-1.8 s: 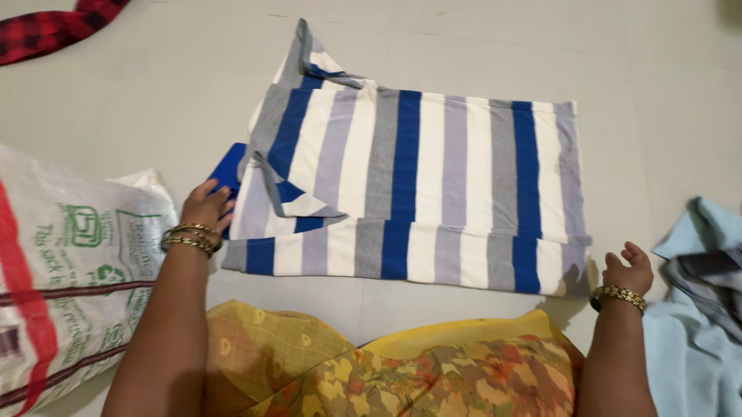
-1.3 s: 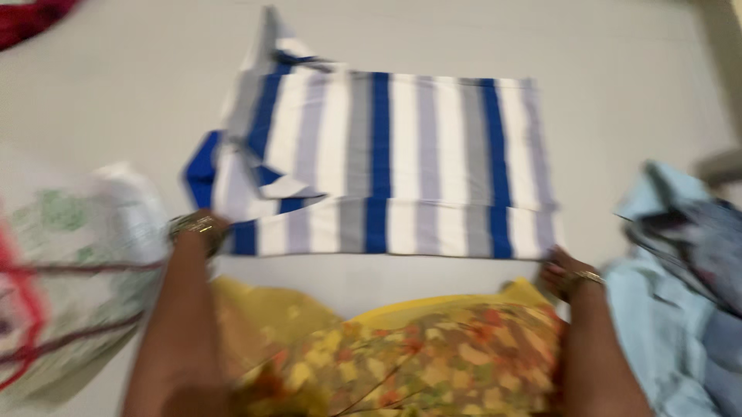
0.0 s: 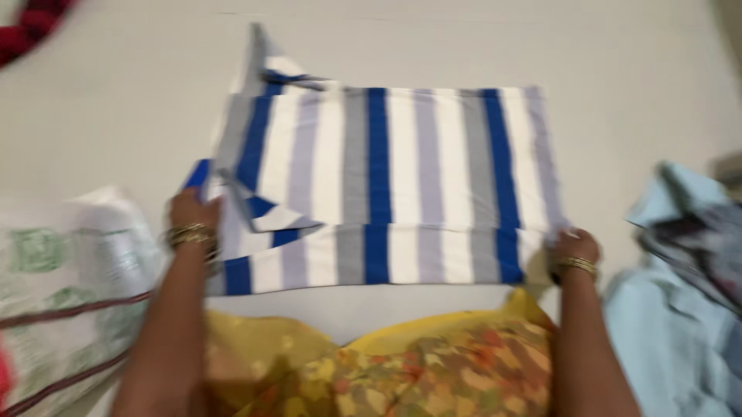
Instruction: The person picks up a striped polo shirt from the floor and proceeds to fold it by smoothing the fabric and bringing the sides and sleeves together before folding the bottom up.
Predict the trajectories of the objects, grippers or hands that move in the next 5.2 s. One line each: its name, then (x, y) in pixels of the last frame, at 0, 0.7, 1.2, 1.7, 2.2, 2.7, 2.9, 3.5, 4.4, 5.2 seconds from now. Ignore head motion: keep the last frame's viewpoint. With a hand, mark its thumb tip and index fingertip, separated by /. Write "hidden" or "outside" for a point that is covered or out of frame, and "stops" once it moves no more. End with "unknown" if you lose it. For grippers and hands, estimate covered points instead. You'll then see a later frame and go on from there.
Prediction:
blue, grey and white striped polo shirt: (380, 188) (388, 191) (385, 192) (404, 196) (398, 193) (388, 187) (369, 188) (387, 194) (380, 203) (379, 198)
left hand: (221, 199)/(196, 194) (245, 189)/(234, 197) (249, 182)/(233, 178) (328, 265)/(317, 260) (234, 267)/(223, 267) (209, 250)/(191, 241) (312, 227)/(306, 228) (272, 238)/(227, 241) (357, 222)/(345, 198) (317, 148)/(297, 123)
right hand: (565, 237)/(575, 235) (579, 223)/(577, 222) (544, 214)/(553, 204) (381, 292)/(393, 256) (381, 323)/(396, 262) (379, 316)/(392, 257) (362, 265)/(366, 239) (537, 235)/(574, 234) (404, 219)/(417, 198) (433, 144)/(445, 122)

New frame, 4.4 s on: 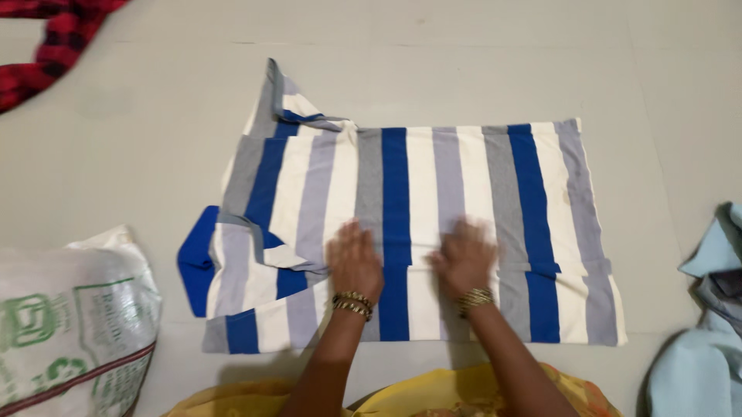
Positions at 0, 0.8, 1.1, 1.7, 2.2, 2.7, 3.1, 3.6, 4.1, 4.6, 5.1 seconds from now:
blue, grey and white striped polo shirt: (403, 234) (402, 227) (405, 228) (402, 222) (405, 216) (397, 213) (403, 217) (401, 216) (396, 214) stops
left hand: (378, 254)/(366, 227) (338, 172)/(317, 145) (270, 178)/(240, 159) (399, 275)/(378, 243) (393, 275)/(374, 243) (448, 280)/(444, 247) (430, 270)/(413, 236) (452, 241)/(435, 209) (352, 199)/(331, 181) (390, 175)/(392, 171) (338, 166)/(316, 137)
right hand: (429, 252)/(443, 229) (463, 169)/(476, 145) (575, 187)/(600, 174) (403, 298)/(415, 262) (492, 270)/(513, 246) (493, 259)/(510, 236) (537, 242)/(565, 224) (444, 237)/(451, 207) (552, 214)/(577, 202) (448, 186)/(446, 160) (551, 152)/(572, 133)

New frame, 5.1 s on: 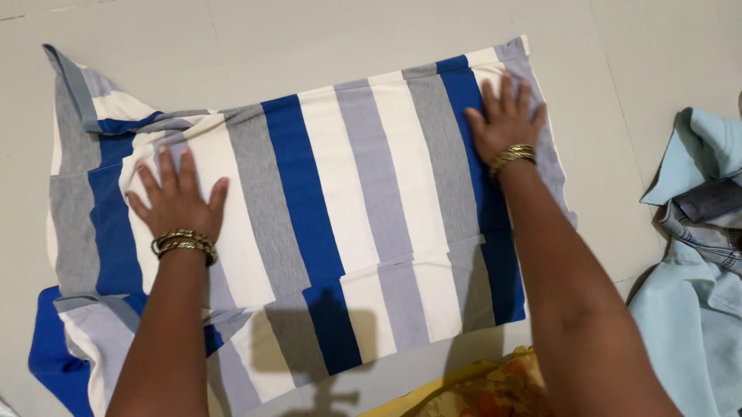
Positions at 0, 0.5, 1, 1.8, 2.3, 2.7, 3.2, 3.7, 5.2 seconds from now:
blue, grey and white striped polo shirt: (311, 229) (307, 228) (335, 235) (356, 250) (354, 241) (339, 256) (351, 245) (345, 247) (359, 248)
left hand: (225, 182)/(183, 151) (337, 261)/(317, 220) (354, 338)/(341, 298) (300, 355)/(281, 334) (208, 282)/(193, 285) (183, 308)/(186, 281) (120, 319)/(71, 299) (191, 307)/(170, 262) (131, 355)/(146, 334)
right hand: (468, 109)/(486, 81) (448, 210)/(465, 177) (471, 279)/(487, 239) (421, 365)/(416, 333) (405, 341)/(398, 321) (250, 363)/(233, 351) (240, 314)/(245, 276) (207, 283)/(223, 257) (266, 335)/(267, 318)

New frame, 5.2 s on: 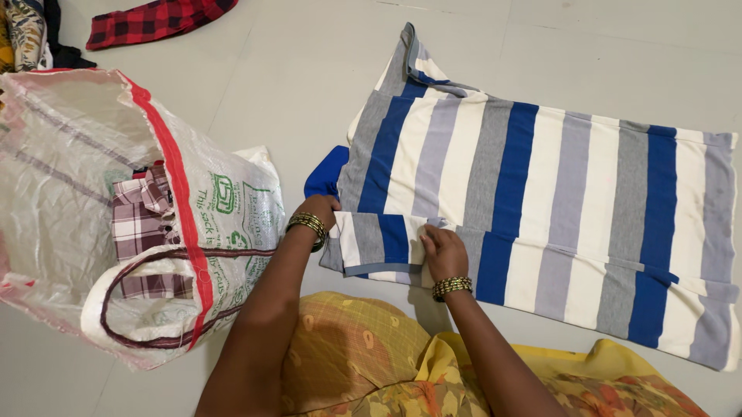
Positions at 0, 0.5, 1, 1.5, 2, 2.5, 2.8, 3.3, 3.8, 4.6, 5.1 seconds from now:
blue, grey and white striped polo shirt: (516, 206) (515, 211) (510, 216) (504, 221) (494, 213) (498, 210) (496, 213) (494, 200) (494, 210) (500, 211) (479, 204)
left hand: (328, 213)/(338, 207) (339, 223)/(331, 217) (347, 243)/(349, 232) (394, 225)/(395, 215) (369, 181)/(364, 178) (399, 131)/(391, 107) (442, 154)/(444, 136) (387, 123)/(371, 95) (394, 171)/(382, 143) (377, 136)/(361, 112) (462, 218)/(453, 185)
right hand: (423, 236)/(427, 226) (436, 236)/(437, 223) (438, 270)/(448, 243) (434, 254)/(435, 236) (539, 209)/(547, 199) (507, 202)/(512, 181) (497, 183)/(490, 178) (617, 147)/(639, 130) (631, 225)/(657, 206) (638, 222)/(661, 207) (473, 240)/(480, 214)

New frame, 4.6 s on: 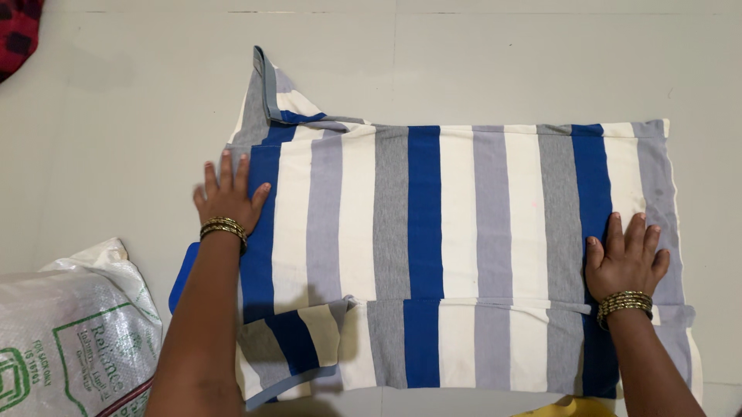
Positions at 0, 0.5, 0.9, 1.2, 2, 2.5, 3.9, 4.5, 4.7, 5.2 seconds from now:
blue, grey and white striped polo shirt: (432, 255) (410, 251) (434, 270) (437, 260) (430, 259) (437, 265) (423, 266) (437, 250) (446, 243) (451, 299)
left hand: (269, 184)/(244, 155) (386, 277)/(372, 233) (330, 294)/(313, 255) (414, 379)/(413, 327) (377, 375)/(386, 355) (391, 371)/(393, 360) (251, 335)/(240, 312) (227, 309)/(216, 286) (229, 307)/(220, 303) (256, 329)/(252, 319)
right hand: (592, 241)/(617, 216) (409, 289)/(415, 252) (599, 303)/(633, 278) (532, 339)/(550, 293) (673, 361)/(686, 354) (667, 354)/(674, 351) (667, 299)/(675, 298) (679, 305)/(712, 292) (595, 311)/(607, 296) (298, 393)/(292, 379)

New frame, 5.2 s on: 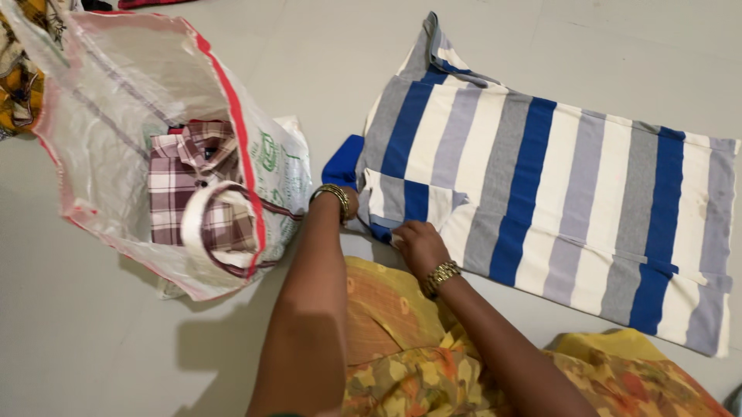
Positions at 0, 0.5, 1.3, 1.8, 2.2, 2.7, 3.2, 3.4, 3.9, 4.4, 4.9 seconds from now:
blue, grey and white striped polo shirt: (530, 195) (520, 193) (531, 189) (524, 189) (518, 189) (499, 191) (510, 202) (507, 202) (507, 202) (491, 193) (482, 198)
left hand: (353, 214)/(347, 210) (367, 214)/(366, 210) (359, 232)/(364, 226) (355, 221)/(343, 223) (338, 213)/(330, 208) (419, 235)/(407, 228) (402, 217)/(396, 221) (420, 201)/(418, 189) (409, 170)/(391, 166) (409, 74)/(412, 61) (398, 81)/(395, 81)
right hand: (397, 243)/(395, 233) (374, 231)/(375, 221) (379, 229)/(382, 215) (378, 219)/(373, 204) (408, 248)/(400, 233) (473, 278)/(472, 262) (597, 281)/(602, 280) (597, 266)/(605, 255) (584, 244)/(598, 237) (576, 235)/(587, 215) (578, 233)/(587, 214)

